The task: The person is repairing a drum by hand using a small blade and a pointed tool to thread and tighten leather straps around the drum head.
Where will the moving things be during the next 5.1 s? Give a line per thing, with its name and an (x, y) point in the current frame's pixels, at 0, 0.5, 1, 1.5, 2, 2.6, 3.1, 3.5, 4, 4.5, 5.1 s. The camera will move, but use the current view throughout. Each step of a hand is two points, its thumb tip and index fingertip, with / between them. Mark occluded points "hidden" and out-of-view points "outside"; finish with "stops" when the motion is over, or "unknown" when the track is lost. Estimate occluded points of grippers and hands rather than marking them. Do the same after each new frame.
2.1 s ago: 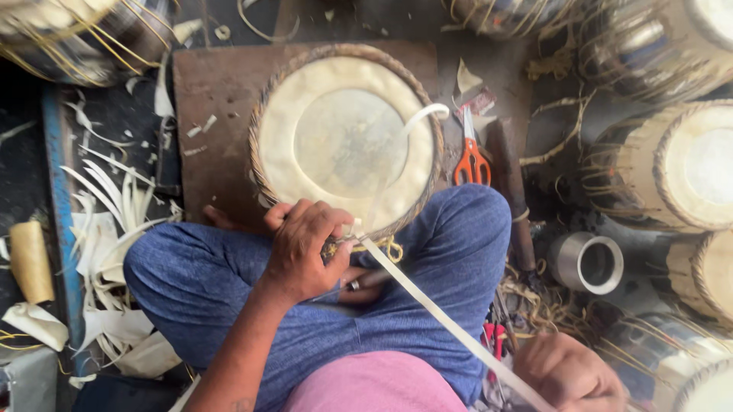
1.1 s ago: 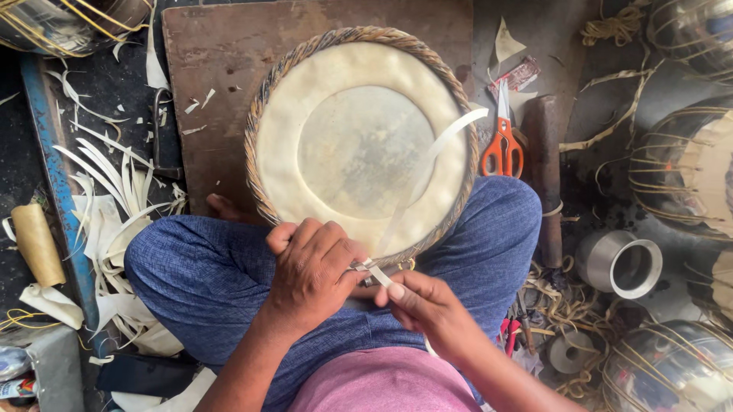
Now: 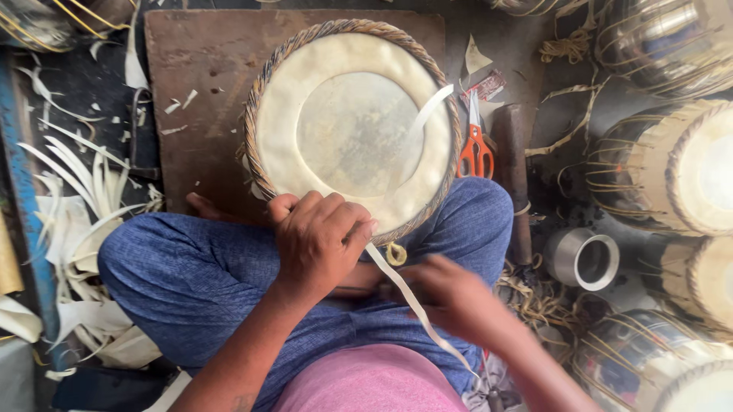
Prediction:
metal tabla drum with cream head and yellow cords: (353, 134) (344, 124) (339, 122) (343, 122) (339, 130) (333, 124) (334, 130) (344, 139) (352, 147) stops
long white leather strap: (378, 254) (378, 254) (378, 254) (378, 254) (378, 254) (378, 254) (378, 254) (378, 254) (389, 242) (401, 231) (398, 272)
awl with dark wooden handle: (423, 254) (529, 217) (454, 198) (444, 198) (439, 241) (439, 265) (420, 274) (395, 297) (411, 326) stops
left hand: (372, 220)/(361, 222) (374, 247)/(365, 234) (376, 244)/(366, 232) (378, 246)/(369, 233) (372, 242)/(361, 227) (368, 239)/(360, 226) (366, 236)/(359, 226) (367, 238)/(356, 229) (386, 220)/(390, 219) (376, 202)/(376, 198) (399, 264)/(409, 252)
right hand: (414, 314)/(403, 273) (612, 234)/(646, 185) (521, 239)/(551, 212) (483, 230)/(539, 233) (472, 281)/(493, 240) (462, 299)/(444, 252) (433, 310)/(434, 263) (413, 299)/(392, 264) (436, 257)/(408, 253) (502, 361)/(483, 343) (426, 292)/(413, 286)

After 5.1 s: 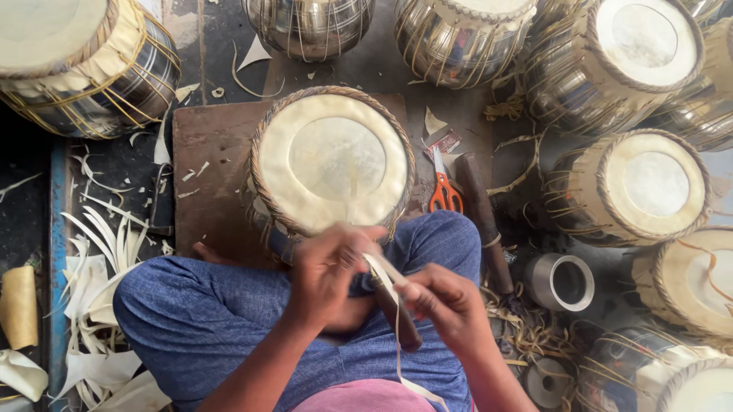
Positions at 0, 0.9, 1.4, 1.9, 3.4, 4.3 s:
long white leather strap: (378, 265) (390, 242) (352, 221) (353, 224) (353, 250) (357, 250)
awl with dark wooden handle: (392, 307) (392, 307) (387, 289) (386, 297) (456, 311) hidden
left hand: (375, 249)/(383, 243) (401, 260)/(394, 261) (341, 225)/(328, 229) (343, 225)/(331, 229) (355, 239)/(345, 234) (347, 260)/(350, 241)
right hand: (406, 286)/(396, 286) (418, 277)/(417, 278) (390, 303)/(379, 288) (396, 302)/(377, 292) (456, 336)/(445, 303) (368, 261)/(379, 263)

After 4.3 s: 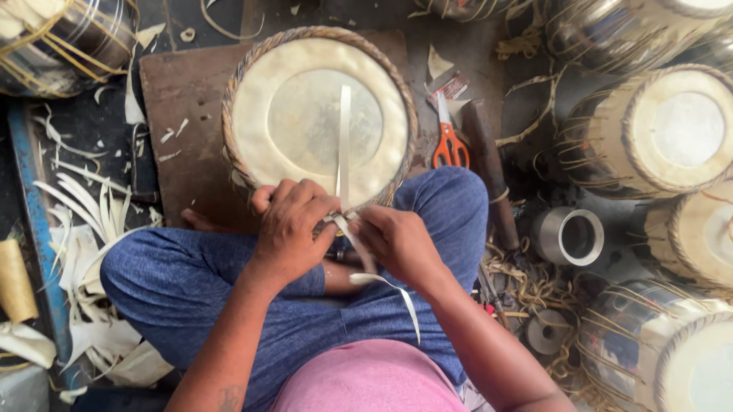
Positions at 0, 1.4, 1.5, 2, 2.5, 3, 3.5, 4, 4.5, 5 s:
metal tabla drum with cream head and yellow cords: (321, 129) (321, 117) (321, 116) (325, 129) (326, 125) (313, 139) (296, 127) (284, 113) (279, 110) (279, 107)
long white leather strap: (346, 217) (357, 220) (359, 220) (360, 231) (280, 164) (260, 46) (236, 7) outside stops
awl with dark wooden handle: hidden hidden hidden hidden (351, 263) (351, 277) (377, 156) (359, 135) (360, 127) (361, 124)
left hand: (336, 228)/(338, 208) (340, 223)/(335, 196) (339, 224)/(336, 198) (341, 227)/(341, 209) (355, 190)/(337, 200) (314, 97)/(296, 99) (283, 81)/(270, 62) (314, 78)/(275, 65) (326, 64)/(288, 48) (326, 55)/(288, 40)
right hand: (359, 229)/(371, 230) (379, 237)/(376, 252) (377, 238)/(373, 252) (368, 259)/(372, 275) (398, 243)/(394, 238) (364, 296)/(358, 266) (382, 184)/(386, 134) (367, 167)/(361, 117) (367, 162)/(363, 106) (362, 150)/(372, 105)

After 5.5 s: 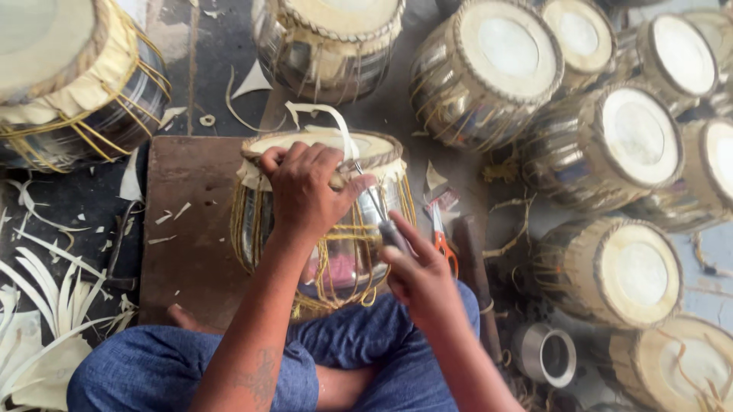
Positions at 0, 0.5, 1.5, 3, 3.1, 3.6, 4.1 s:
metal tabla drum with cream head and yellow cords: (324, 215) (326, 215) (332, 218) (345, 238) stops
long white leather strap: (339, 121) (339, 121) (339, 121) (407, 307) (399, 305) (374, 340) (372, 328)
awl with dark wooden handle: (388, 231) (404, 230) (371, 268) (377, 340) stops
left hand: (376, 177)/(341, 162) (376, 182)/(341, 166) (364, 207)/(343, 195) (376, 274)/(362, 271) (384, 286)/(373, 269) (394, 306)/(395, 290) (380, 296)/(377, 292)
right hand: (388, 254)/(400, 212) (402, 251)/(407, 210) (383, 274)/(369, 252) (496, 289)/(494, 289) (412, 268)/(411, 265) (397, 308)/(398, 296) (401, 292)/(419, 262)

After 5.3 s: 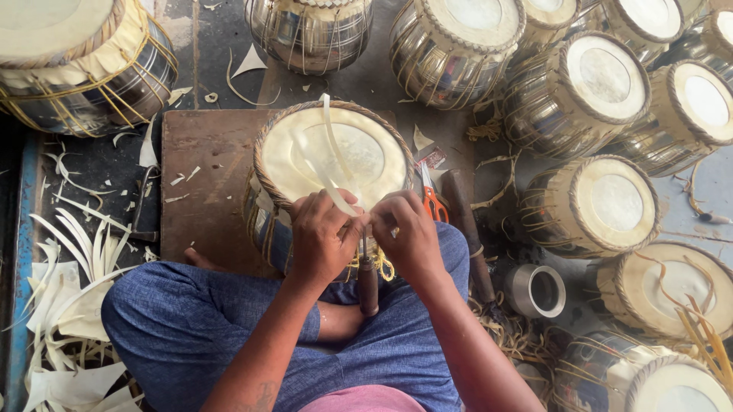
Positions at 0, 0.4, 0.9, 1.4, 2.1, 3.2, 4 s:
metal tabla drum with cream head and yellow cords: (332, 183) (334, 179) (324, 156) (332, 171) (325, 166) (324, 168) (318, 157)
long white leather strap: (339, 197) (346, 172) (320, 121) (357, 193) (363, 210) (360, 191) (360, 191)
awl with dark wooden handle: (366, 272) (374, 249) (461, 291) (385, 230) (421, 317) (388, 221) (381, 211)
left hand: (366, 217)/(359, 215) (369, 191)/(360, 181) (310, 116)/(311, 112) (355, 178)/(354, 169) (334, 144)/(332, 145) (368, 172)/(341, 141) (375, 158)/(340, 138)
right hand: (376, 217)/(379, 210) (360, 262)/(373, 237) (419, 287)/(423, 281) (371, 238)/(386, 237) (416, 321)/(423, 312) (388, 242)/(391, 209) (382, 230)/(389, 203)

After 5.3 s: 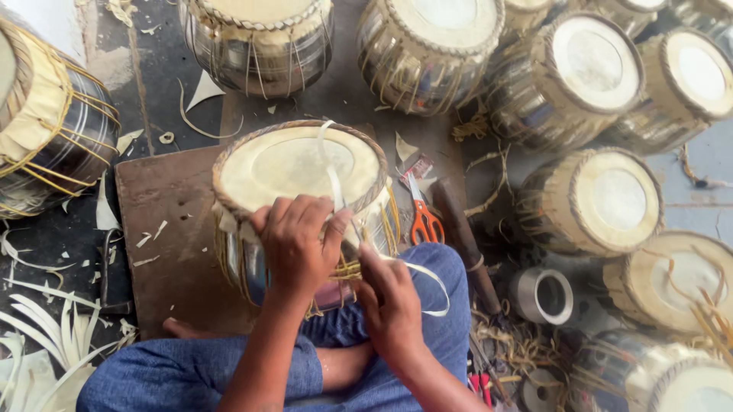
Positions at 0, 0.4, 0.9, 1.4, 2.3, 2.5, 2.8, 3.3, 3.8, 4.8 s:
metal tabla drum with cream head and yellow cords: (305, 209) (317, 218) (312, 228) (327, 224) (327, 224) (327, 224) (327, 224) (327, 224) (324, 221) (321, 218)
long white leather strap: (349, 227) (392, 202) (427, 342) (377, 309) (333, 273) (332, 268) (330, 268) (341, 267) (333, 238) (350, 237)
awl with dark wooden handle: (372, 261) (369, 337) (369, 337) (369, 337) (369, 337) (369, 337) (369, 337) (369, 337) (364, 327) (384, 391)
left hand: (351, 212)/(332, 204) (347, 282)/(353, 268) (341, 287)/(339, 275) (365, 276)/(359, 256) (360, 274)/(356, 272) (354, 271)/(348, 269) (351, 268)/(345, 268) (363, 271)/(355, 269) (366, 256)/(346, 257) (356, 256)/(351, 249)
right hand: (360, 284)/(367, 247) (376, 296)/(369, 300) (554, 402)/(532, 396) (370, 270)/(365, 265) (378, 269)/(388, 243) (383, 266)/(388, 243) (383, 266)/(383, 249) (367, 269)/(372, 260) (351, 344)/(353, 309) (377, 313)/(378, 302)

